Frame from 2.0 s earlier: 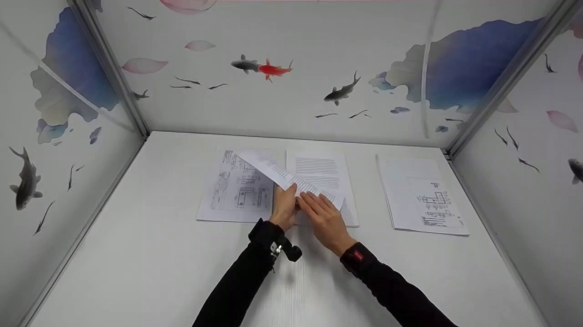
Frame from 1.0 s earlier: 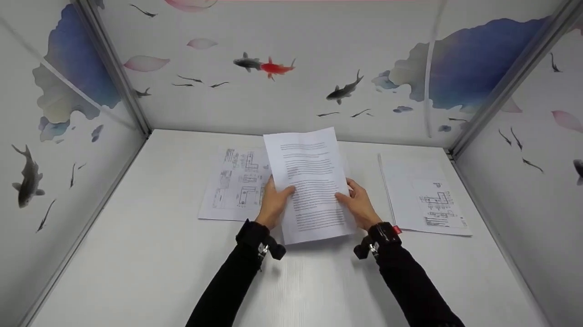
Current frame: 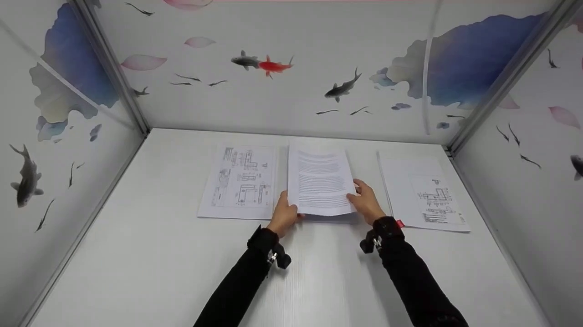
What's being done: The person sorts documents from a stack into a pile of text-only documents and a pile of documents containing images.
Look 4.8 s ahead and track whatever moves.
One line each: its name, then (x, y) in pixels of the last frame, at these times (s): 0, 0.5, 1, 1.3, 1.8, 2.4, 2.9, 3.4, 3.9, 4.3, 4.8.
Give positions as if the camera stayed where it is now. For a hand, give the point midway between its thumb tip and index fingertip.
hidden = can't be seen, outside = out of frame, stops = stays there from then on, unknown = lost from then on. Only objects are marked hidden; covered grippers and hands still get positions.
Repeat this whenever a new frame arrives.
left hand: (300, 201) (294, 206) (299, 209) (300, 214) (297, 207) (301, 202) (302, 202) (301, 202) (298, 198) (298, 198) (303, 201)
right hand: (354, 188) (359, 197) (359, 197) (358, 198) (389, 197) (402, 201) (403, 199) (418, 195) (413, 197) (408, 202) (417, 192)

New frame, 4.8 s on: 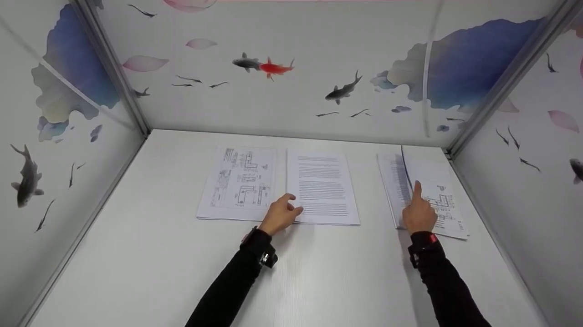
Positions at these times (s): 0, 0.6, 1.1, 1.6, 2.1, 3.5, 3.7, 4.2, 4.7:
sheet with small technical drawing: (432, 191) (372, 163) (313, 173) (289, 179) (293, 179) (299, 187) (306, 185) (306, 183) (309, 173)
left hand: (303, 203) (310, 207) (310, 184) (305, 185) (300, 183) (296, 187) (293, 188) (288, 186) (274, 190)
right hand: (417, 194) (386, 182) (337, 187) (310, 203) (301, 209) (331, 193) (330, 194) (329, 191) (330, 182)

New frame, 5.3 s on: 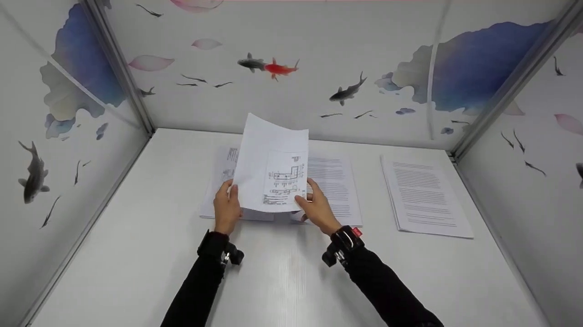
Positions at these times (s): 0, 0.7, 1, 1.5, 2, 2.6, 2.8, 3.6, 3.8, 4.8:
sheet with small technical drawing: (272, 167) (246, 181) stops
left hand: (241, 183) (216, 193) (216, 195) (211, 193) (214, 201) (217, 200) (225, 201) (264, 207) (265, 207) (269, 204)
right hand: (304, 187) (275, 211) (274, 214) (272, 218) (273, 218) (278, 217) (289, 214) (392, 201) (402, 208) (425, 204)

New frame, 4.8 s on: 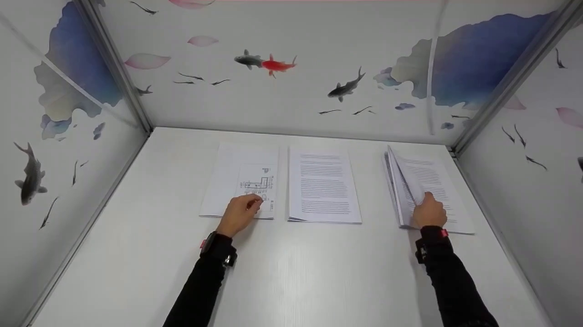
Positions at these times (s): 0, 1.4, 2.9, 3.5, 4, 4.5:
right hand: (425, 200) (414, 199) (414, 204) (419, 206) (416, 200) (409, 205)

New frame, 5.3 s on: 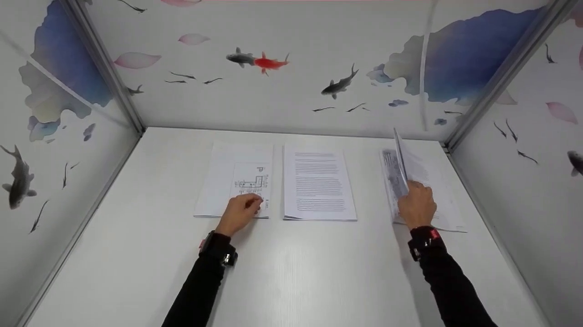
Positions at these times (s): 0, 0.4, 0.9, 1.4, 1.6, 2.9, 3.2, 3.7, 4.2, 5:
bunch of printed text sheets: (414, 175) (385, 167) (343, 157) (312, 160) (309, 162) (303, 170) (313, 159) (311, 145) (320, 170) (318, 179)
left hand: (268, 202) (281, 200) (309, 185) (307, 173) (303, 173) (280, 173) (286, 179) (287, 171) (293, 190) (291, 208)
right hand: (411, 191) (381, 182) (341, 184) (314, 196) (309, 202) (340, 180) (347, 175) (346, 170) (352, 188) (354, 200)

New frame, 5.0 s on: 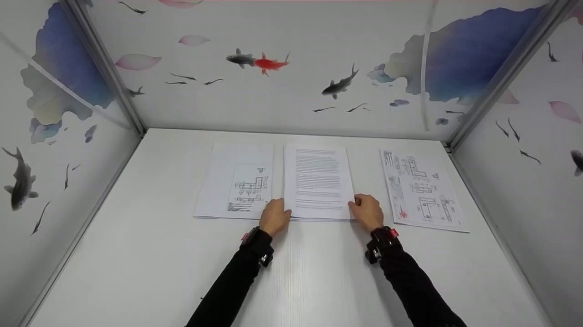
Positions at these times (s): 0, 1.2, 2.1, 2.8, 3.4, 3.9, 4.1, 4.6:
technical drawing sheet with red stamp: (423, 189) (423, 188) (426, 188) (441, 196) (415, 184) (414, 178) (406, 167) (349, 160)
printed text sheet: hidden hidden hidden (405, 186) (379, 184) (424, 212) stops
left hand: (291, 209) (297, 205) (299, 206) (299, 205) (300, 206) (299, 204) (303, 203) (315, 194)
right hand: (355, 201) (400, 203) (412, 194) (408, 201) (401, 206) (398, 192) (387, 185) (339, 190)

